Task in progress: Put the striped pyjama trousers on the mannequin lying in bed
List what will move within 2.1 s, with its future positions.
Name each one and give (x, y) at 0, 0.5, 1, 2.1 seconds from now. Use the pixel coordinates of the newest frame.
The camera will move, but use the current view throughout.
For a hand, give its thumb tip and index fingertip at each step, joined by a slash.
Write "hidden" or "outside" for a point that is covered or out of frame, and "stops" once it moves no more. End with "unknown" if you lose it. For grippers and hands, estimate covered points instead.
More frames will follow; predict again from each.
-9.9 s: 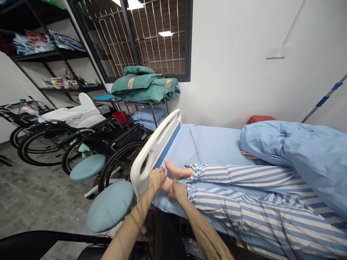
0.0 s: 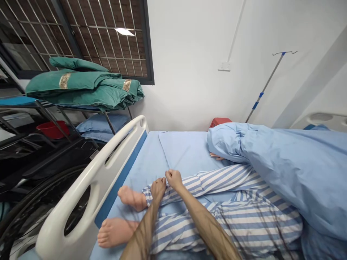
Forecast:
right hand: (167, 173)/(168, 181) (176, 173)/(176, 181) (179, 170)/(179, 177) (190, 168)/(191, 175)

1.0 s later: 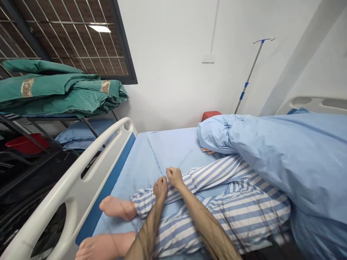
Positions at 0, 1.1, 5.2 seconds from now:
left hand: (164, 178)/(167, 183) (174, 173)/(175, 180) (207, 154)/(210, 161)
right hand: (169, 170)/(170, 178) (180, 166)/(182, 174) (212, 152)/(213, 160)

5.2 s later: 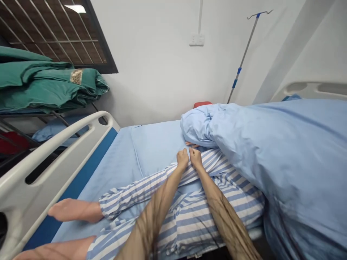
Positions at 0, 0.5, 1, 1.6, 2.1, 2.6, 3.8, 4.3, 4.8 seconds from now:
striped pyjama trousers: (187, 194) (186, 191) (191, 189) (186, 197) (184, 198) (180, 200) (181, 199) (185, 201) (173, 197)
left hand: (184, 150)/(188, 158) (185, 158)/(187, 159) (193, 151)/(196, 155) (186, 151)/(188, 160) unknown
right hand: (190, 149)/(191, 157) (193, 146)/(193, 154) (196, 145)/(192, 152) (199, 147)/(198, 154) unknown

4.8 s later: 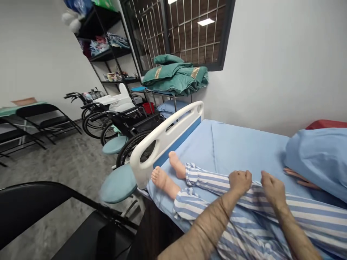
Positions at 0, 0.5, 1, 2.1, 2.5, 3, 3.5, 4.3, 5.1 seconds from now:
striped pyjama trousers: (255, 217) (264, 224) (273, 229) (274, 231) (262, 223) (268, 226) (276, 236) (272, 231) (269, 230)
left hand: (246, 172)/(246, 177) (246, 170)/(247, 177) (273, 180)/(273, 188) (303, 187)/(305, 195) (221, 157)/(219, 167) (203, 160)/(201, 168) (220, 164)/(219, 173) (251, 172)/(249, 181) (293, 181)/(289, 188)
right hand: (261, 170)/(265, 184) (281, 178)/(284, 192) (285, 176)/(286, 190) unknown

